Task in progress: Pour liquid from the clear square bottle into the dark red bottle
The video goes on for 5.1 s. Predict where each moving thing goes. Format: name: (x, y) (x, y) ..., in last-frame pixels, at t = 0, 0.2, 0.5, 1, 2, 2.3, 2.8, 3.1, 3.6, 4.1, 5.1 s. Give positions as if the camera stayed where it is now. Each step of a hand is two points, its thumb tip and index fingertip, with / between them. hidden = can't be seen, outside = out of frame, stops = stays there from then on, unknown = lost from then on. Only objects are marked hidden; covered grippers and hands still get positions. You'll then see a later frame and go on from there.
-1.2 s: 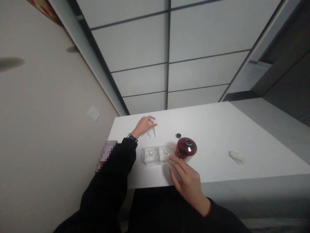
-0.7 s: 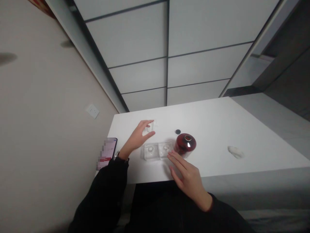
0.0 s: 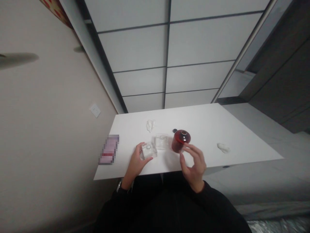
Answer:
dark red round bottle: (180, 140) (180, 141) (176, 153) (169, 152) stops
clear square bottle: (149, 151) (149, 152) (147, 153) (149, 149) (155, 144) (155, 143) (156, 142) stops
left hand: (151, 157)/(145, 144) (150, 158)/(144, 144) (149, 160)/(141, 143) (151, 158)/(146, 134) (157, 152)/(161, 131) (158, 153)/(162, 130) (158, 151)/(162, 131) (158, 150)/(163, 131) (159, 150)/(164, 132) (158, 150)/(165, 132) (158, 149)/(164, 134)
right hand: (181, 154)/(182, 145) (176, 145)/(190, 130) (173, 158)/(181, 143) (167, 160)/(173, 143) stops

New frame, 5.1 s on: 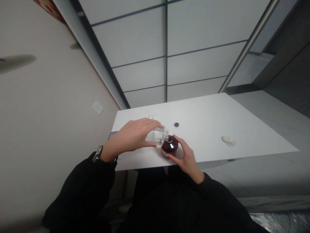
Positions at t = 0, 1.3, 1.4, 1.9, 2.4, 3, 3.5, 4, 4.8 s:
clear square bottle: (156, 136) (158, 135) (158, 136) (159, 137) (160, 137) (162, 136) (165, 136) (168, 136) (172, 133)
left hand: (156, 144)/(162, 129) (159, 143)/(165, 130) (158, 143)/(166, 130) (160, 142)/(167, 130) (161, 142)/(168, 132) (165, 143)/(169, 135) (168, 144)/(172, 135) (175, 142)/(175, 137) (181, 139)/(176, 139)

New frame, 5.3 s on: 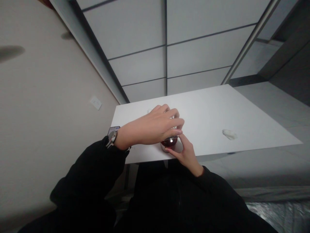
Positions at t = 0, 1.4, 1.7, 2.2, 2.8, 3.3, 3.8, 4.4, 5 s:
clear square bottle: (171, 127) hidden hidden (155, 126) (155, 126) (162, 126) (166, 125) (171, 124) (172, 124)
left hand: (182, 131)/(175, 132) (186, 134)/(178, 131) (183, 132)/(177, 129) (161, 139)/(158, 112) (159, 140)/(154, 113) (162, 139)/(168, 110) (166, 134)/(177, 112) (169, 134)/(183, 113) (169, 134)/(184, 114)

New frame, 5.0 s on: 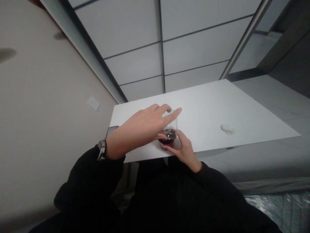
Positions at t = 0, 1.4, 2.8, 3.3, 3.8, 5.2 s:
dark red round bottle: (168, 137) (191, 133) (172, 135) (168, 136) (166, 137) (165, 136)
clear square bottle: (169, 122) (148, 131) (141, 133) hidden hidden hidden
clear square bottle: hidden (160, 129) (151, 130) (147, 130) (148, 131) (149, 128)
left hand: (166, 132)/(180, 111) (155, 136)/(150, 115) (154, 142)/(144, 119) (153, 138)/(145, 117) (155, 141)/(152, 118) (155, 137)/(158, 117)
right hand: (163, 145)/(169, 129) (187, 138)/(198, 122) (169, 142)/(176, 125) (165, 144)/(171, 127) (162, 146)/(167, 128) (162, 145)/(167, 127)

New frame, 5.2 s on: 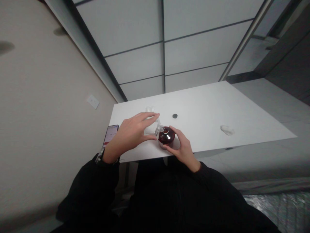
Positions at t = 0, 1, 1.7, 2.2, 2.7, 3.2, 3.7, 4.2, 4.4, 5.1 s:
clear square bottle: (152, 127) (152, 126) (152, 125) (153, 125) (153, 124) (154, 124) (155, 124) (157, 124) (157, 124) (160, 123)
left hand: (157, 137)/(160, 116) (155, 134)/(160, 115) (153, 132)/(160, 115) (154, 132)/(161, 115) (154, 132)/(162, 115) (155, 131)/(162, 114) (155, 130)/(165, 115) (154, 128)/(165, 116) (154, 128)/(166, 116) (155, 126)/(167, 118)

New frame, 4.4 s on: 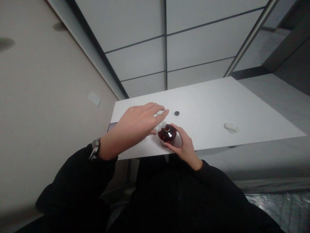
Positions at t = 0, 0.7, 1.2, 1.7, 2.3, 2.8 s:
clear square bottle: (158, 121) (161, 120) (162, 120) (161, 116) stops
left hand: (154, 125)/(166, 113) (156, 124)/(168, 115) (159, 125)/(169, 118) (166, 123)/(169, 122) (173, 126)/(169, 129) (175, 129)/(171, 133)

